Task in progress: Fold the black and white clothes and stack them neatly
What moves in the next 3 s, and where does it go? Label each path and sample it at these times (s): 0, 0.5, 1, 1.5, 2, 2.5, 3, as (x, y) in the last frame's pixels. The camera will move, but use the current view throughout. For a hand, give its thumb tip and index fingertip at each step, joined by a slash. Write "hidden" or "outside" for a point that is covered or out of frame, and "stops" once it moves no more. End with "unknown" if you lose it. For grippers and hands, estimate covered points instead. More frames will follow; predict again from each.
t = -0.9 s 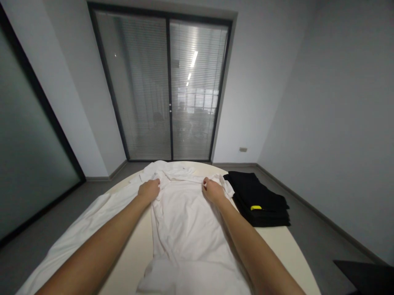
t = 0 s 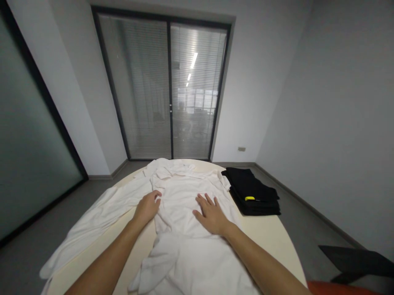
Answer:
left hand: (158, 199)/(160, 195) (154, 196)/(155, 192) (169, 229)/(173, 223) (151, 207)/(153, 206) (160, 216)/(164, 204) (154, 212)/(154, 207) (145, 197)/(145, 201)
right hand: (195, 211)/(196, 199) (191, 230)/(188, 219) (193, 255)/(186, 219) (195, 235)/(191, 219) (187, 283)/(180, 262) (187, 277)/(178, 256) outside

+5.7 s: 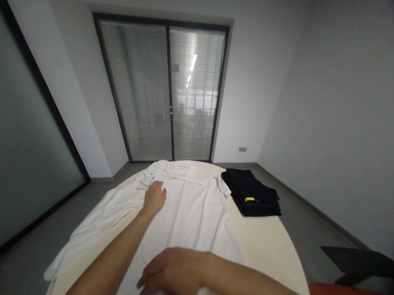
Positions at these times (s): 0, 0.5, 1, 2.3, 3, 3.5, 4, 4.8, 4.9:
white T-shirt: (185, 223) (183, 219) (181, 214) (183, 221) stops
left hand: (162, 188)/(163, 183) (161, 192)/(159, 184) (161, 192)/(159, 184) (161, 195)/(162, 189) (184, 204)/(180, 193) stops
right hand: outside (202, 185)/(201, 179) (203, 171)/(201, 166) unknown

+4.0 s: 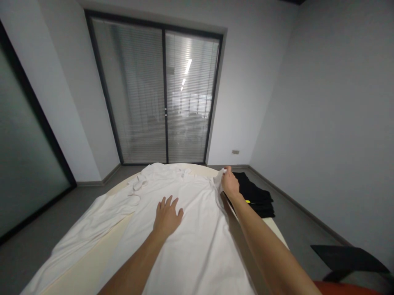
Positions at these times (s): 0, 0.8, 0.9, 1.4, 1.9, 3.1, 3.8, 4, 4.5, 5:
left hand: (179, 210)/(177, 199) (180, 209)/(177, 199) (180, 209)/(177, 199) (180, 210)/(178, 199) (180, 210)/(178, 199) (145, 186)/(143, 181) (132, 183)/(125, 180) (132, 181)/(126, 178) (140, 176)/(139, 167) (165, 193)/(164, 180)
right hand: (225, 175)/(225, 171) (215, 177)/(217, 174) (209, 181)/(211, 177) (211, 180)/(211, 184) (207, 187)/(207, 184) (197, 196)/(201, 188) stops

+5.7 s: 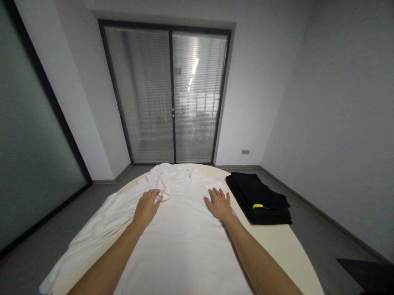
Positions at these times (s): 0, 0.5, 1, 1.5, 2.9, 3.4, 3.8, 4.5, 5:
left hand: (159, 199)/(161, 192) (156, 197)/(159, 195) (154, 196)/(159, 192) (159, 200)/(163, 200) (167, 209)/(168, 197) (197, 230)/(194, 210) (211, 225)/(206, 208) (207, 221)/(203, 204) (199, 216)/(198, 202)
right hand: (206, 198)/(209, 190) (178, 191)/(178, 190) (177, 192)/(175, 192) (180, 188)/(177, 185) (223, 190)/(227, 189) (222, 192)/(223, 191) (223, 193)/(228, 190) (223, 192)/(221, 188) (202, 196)/(198, 185)

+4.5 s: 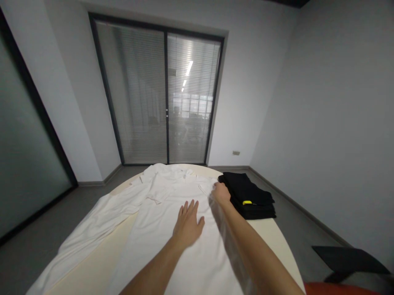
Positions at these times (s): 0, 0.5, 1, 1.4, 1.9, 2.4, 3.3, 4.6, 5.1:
white T-shirt: (177, 228) (174, 227) (175, 226) (177, 222) (175, 218) (175, 220) (177, 233) (173, 230) (173, 230)
left hand: (202, 218)/(197, 203) (194, 214)/(192, 200) (200, 221)/(204, 205) (202, 224)/(213, 212) (204, 217)/(209, 217) (198, 212)/(200, 210) (205, 251)/(214, 243) outside outside
right hand: (216, 191)/(214, 187) (196, 195)/(192, 184) (202, 190)/(196, 185) (208, 183)/(206, 177) (200, 172)/(201, 173) (197, 180)/(193, 175) (207, 216)/(203, 214) stops

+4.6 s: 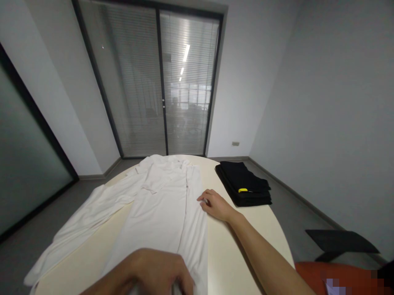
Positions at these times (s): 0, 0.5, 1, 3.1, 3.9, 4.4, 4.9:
white T-shirt: (166, 217) (167, 217) (167, 218) (169, 209) (167, 217) stops
left hand: outside outside (202, 284)/(206, 281) (154, 167)/(154, 162) (183, 281)/(195, 267) outside outside
right hand: (203, 204)/(198, 202) (203, 204)/(198, 201) (202, 202)/(199, 198) (192, 173)/(190, 166) (196, 194)/(191, 190) (197, 199)/(193, 194) (197, 200)/(191, 197)

